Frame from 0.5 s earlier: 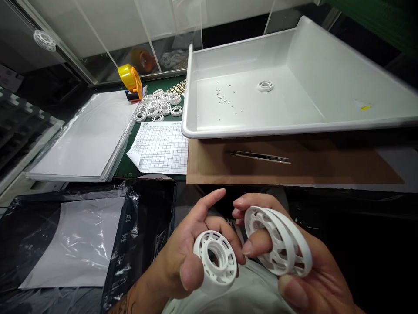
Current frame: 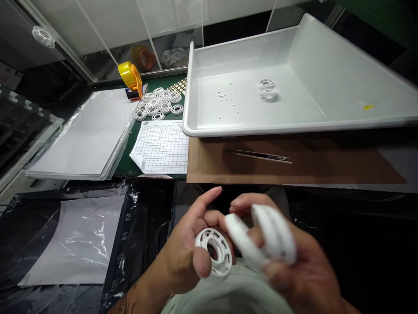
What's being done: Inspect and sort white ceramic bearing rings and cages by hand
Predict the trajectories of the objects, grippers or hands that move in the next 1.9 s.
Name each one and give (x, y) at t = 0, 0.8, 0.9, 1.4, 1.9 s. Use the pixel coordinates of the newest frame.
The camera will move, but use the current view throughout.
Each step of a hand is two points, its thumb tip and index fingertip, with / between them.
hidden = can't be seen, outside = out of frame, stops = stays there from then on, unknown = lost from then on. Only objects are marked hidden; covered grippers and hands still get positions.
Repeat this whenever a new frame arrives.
stack of white bearing rings: (271, 235) (283, 241) (271, 249) (282, 221) (285, 225)
left hand: (212, 232)/(223, 188) (183, 258)/(222, 185) (185, 260)/(221, 185) (173, 245)/(223, 185) (166, 246)/(224, 186)
right hand: (262, 268)/(242, 250) (274, 289)/(250, 255) (247, 291)/(234, 261) (286, 257)/(262, 235) (284, 259)/(259, 235)

